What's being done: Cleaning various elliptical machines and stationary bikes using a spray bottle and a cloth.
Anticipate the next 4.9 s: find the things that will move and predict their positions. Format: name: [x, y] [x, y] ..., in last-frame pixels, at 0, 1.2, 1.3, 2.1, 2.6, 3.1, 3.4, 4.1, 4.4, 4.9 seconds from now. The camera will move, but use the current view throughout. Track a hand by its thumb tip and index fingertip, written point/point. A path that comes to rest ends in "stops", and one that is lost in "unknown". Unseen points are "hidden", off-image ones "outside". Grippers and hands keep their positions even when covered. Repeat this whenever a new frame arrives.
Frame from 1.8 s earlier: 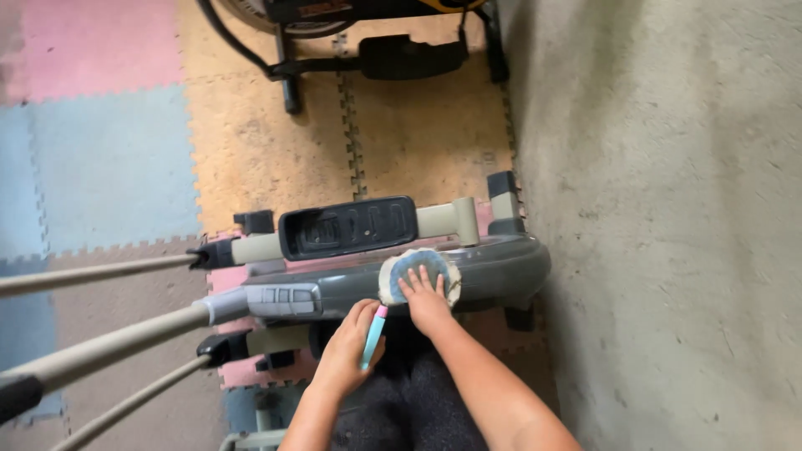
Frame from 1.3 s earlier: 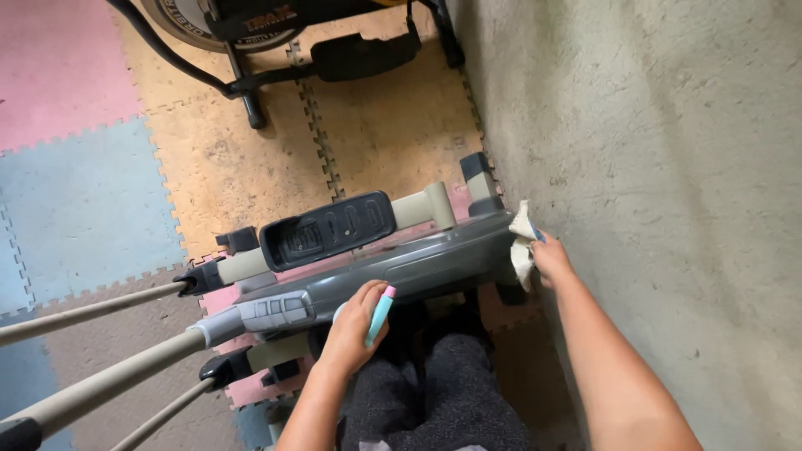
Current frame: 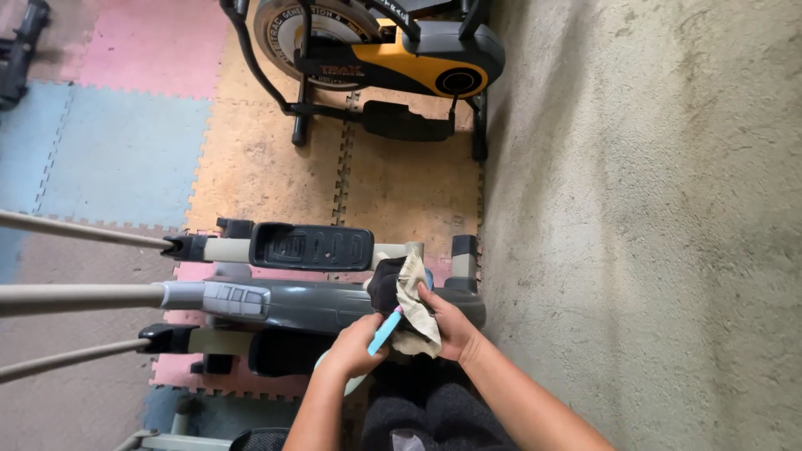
light blue spray bottle with pink nozzle: [370, 346] [261, 366] [259, 359] [368, 86] outside outside outside outside outside outside
round blue and cream cleaning cloth: [405, 301] [286, 291] [282, 282] [433, 12] outside outside outside outside outside outside
left hand: [385, 349]/[384, 325] [283, 361]/[283, 339] [279, 356]/[278, 335] [386, 85]/[380, 59] outside outside outside outside outside outside
right hand: [422, 285]/[398, 297] [315, 272]/[280, 290] [309, 264]/[276, 285] outside outside outside outside outside outside outside

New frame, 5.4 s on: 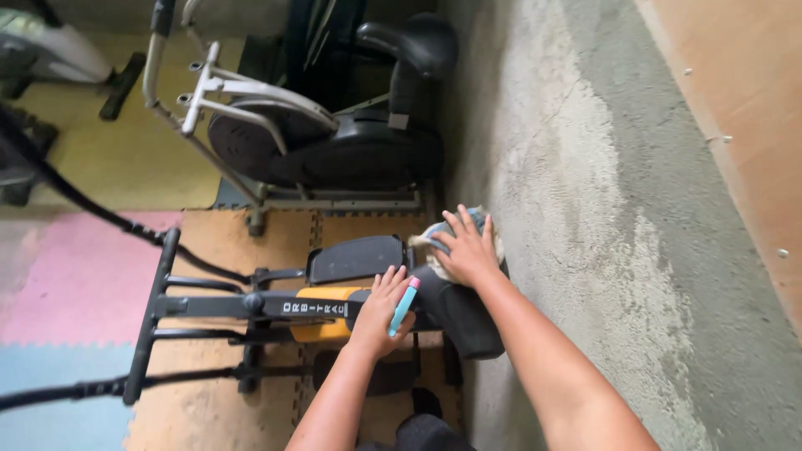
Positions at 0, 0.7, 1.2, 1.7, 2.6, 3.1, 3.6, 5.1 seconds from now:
light blue spray bottle with pink nozzle: [400, 313] [387, 334] [399, 329] [402, 325] [401, 334] [385, 344] [374, 342] [365, 412]
round blue and cream cleaning cloth: [459, 241] [449, 310] [472, 321] [487, 280] [420, 257] [475, 330] [475, 319] [429, 399]
left hand: [409, 317]/[412, 278] [395, 335]/[397, 305] [406, 336]/[406, 305] [407, 330]/[407, 300] [413, 342]/[411, 302] [397, 347]/[402, 311] [383, 344]/[391, 309] [379, 422]/[394, 399]
right hand: [431, 254]/[430, 233] [439, 346]/[422, 310] [449, 350]/[463, 316] [471, 293]/[503, 262] [397, 257]/[402, 263] [467, 363]/[450, 334] [468, 350]/[448, 328] [450, 385]/[427, 378]

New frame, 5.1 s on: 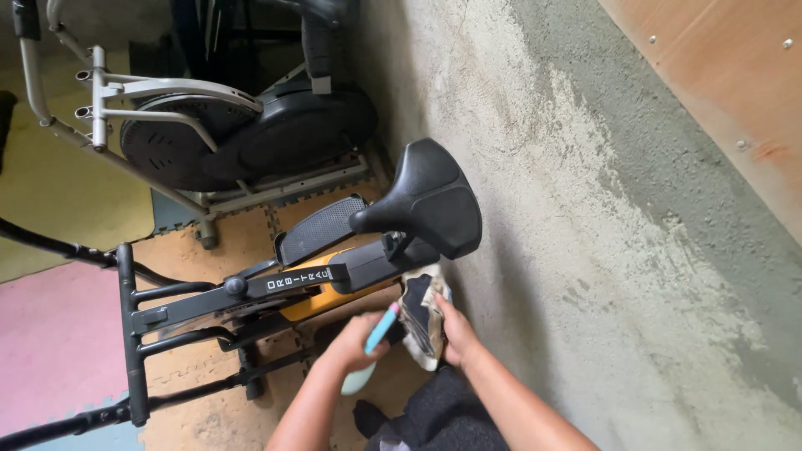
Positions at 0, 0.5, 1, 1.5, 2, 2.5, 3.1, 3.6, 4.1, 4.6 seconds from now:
light blue spray bottle with pink nozzle: [371, 343] [370, 372] [397, 320] [393, 310] [373, 318] [352, 327] [352, 329] [352, 349] [369, 336] [378, 261]
round blue and cream cleaning cloth: [424, 314] [404, 331] [426, 297] [415, 288] [404, 279] [378, 264] [372, 256] [369, 316] [394, 278] [424, 195]
left hand: [385, 346]/[393, 325] [383, 379]/[379, 363] [404, 323]/[397, 296] [397, 311]/[396, 289] [379, 317]/[373, 296] [358, 326]/[349, 305] [359, 328]/[349, 308] [365, 352]/[361, 328] [388, 340]/[384, 318] [399, 258]/[387, 236]
right hand: [437, 296]/[416, 299] [423, 313]/[401, 320] [435, 279]/[430, 276] [432, 253]/[436, 246] [398, 281]/[411, 273] [378, 287]/[370, 262] [371, 277]/[356, 258] [383, 304]/[371, 308] [414, 271]/[400, 272] [437, 192]/[421, 198]

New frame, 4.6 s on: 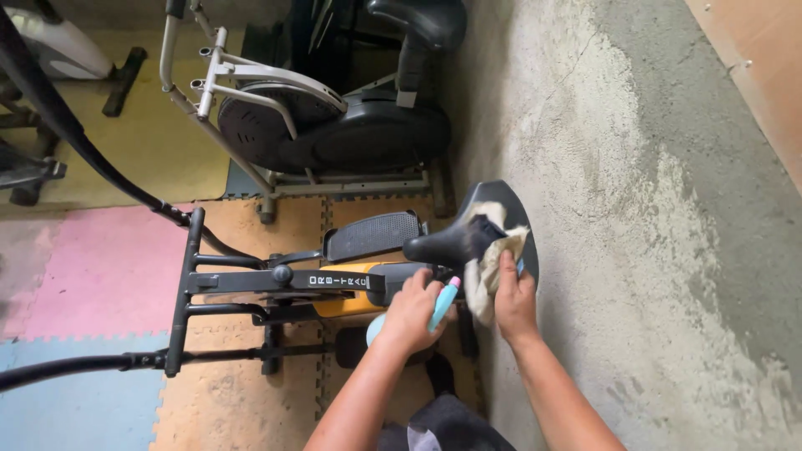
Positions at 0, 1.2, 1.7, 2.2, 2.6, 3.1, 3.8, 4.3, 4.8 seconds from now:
light blue spray bottle with pink nozzle: [424, 313] [357, 330] [307, 437] [346, 428] [377, 421] [389, 417] [384, 419] [372, 403] [363, 404]
round blue and cream cleaning cloth: [493, 254] [404, 245] [391, 366] [391, 353] [405, 329] [405, 341] [393, 339] [424, 337] [397, 337]
left hand: [447, 315]/[440, 288] [368, 335]/[370, 307] [319, 446]/[324, 413] [354, 429]/[344, 406] [382, 418]/[373, 404] [393, 415]/[384, 409] [392, 406]/[387, 403] [376, 400]/[367, 388] [366, 398]/[354, 388]
right hand: [508, 255]/[487, 256] [407, 250]/[404, 255] [412, 351]/[393, 351] [408, 343]/[392, 344] [421, 318]/[404, 317] [414, 328]/[403, 331] [384, 342]/[385, 339] [417, 349]/[415, 332] [403, 351]/[390, 335]

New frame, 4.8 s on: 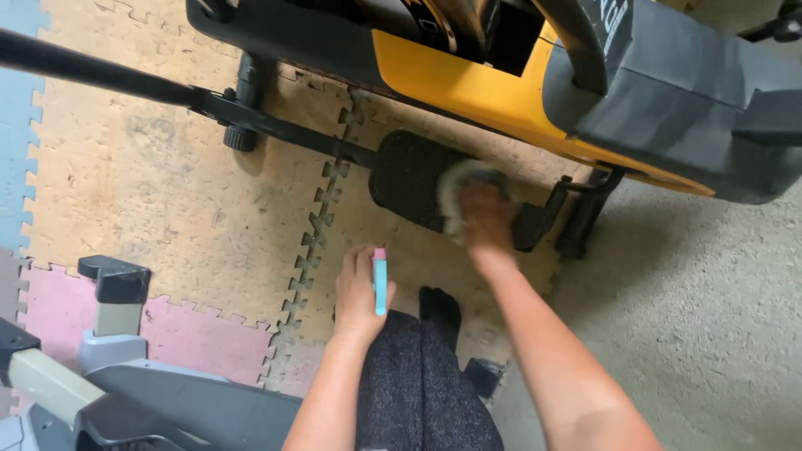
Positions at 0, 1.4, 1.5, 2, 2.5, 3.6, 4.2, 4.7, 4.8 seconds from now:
light blue spray bottle with pink nozzle: [377, 286] [346, 422] [334, 436] hidden hidden outside outside outside outside
round blue and cream cleaning cloth: [475, 198] [460, 302] [470, 300] hidden hidden outside outside outside outside
left hand: [387, 279]/[372, 250] [404, 430]/[399, 367] outside/[401, 372] unknown
right hand: [472, 224]/[464, 188] [550, 286]/[474, 268] [578, 284]/[498, 264] unknown

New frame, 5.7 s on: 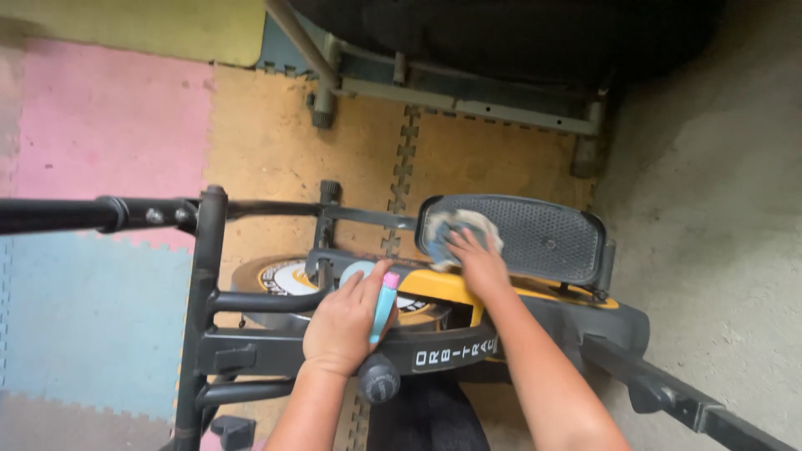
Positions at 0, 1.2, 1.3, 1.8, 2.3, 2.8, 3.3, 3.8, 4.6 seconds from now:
light blue spray bottle with pink nozzle: [377, 298] [390, 299] [390, 300] [373, 294] [378, 294] [380, 308] [381, 322] stops
round blue and cream cleaning cloth: [460, 236] [512, 226] [451, 242] [448, 288] [412, 279] [540, 310] [536, 343] [404, 368] [362, 383]
left hand: [395, 308]/[384, 260] [407, 311]/[397, 262] [407, 312]/[397, 262] [391, 287]/[373, 255] [393, 289]/[376, 255] [394, 297]/[382, 268] [394, 315]/[391, 283] [392, 320]/[384, 286] [393, 313]/[381, 279]
right hand: [471, 264]/[448, 244] [506, 252]/[496, 218] [456, 265]/[437, 247] [473, 312]/[436, 300] [447, 296]/[412, 285] [528, 342]/[523, 304] [504, 358]/[521, 337] [407, 379]/[407, 365] [372, 370]/[367, 353]

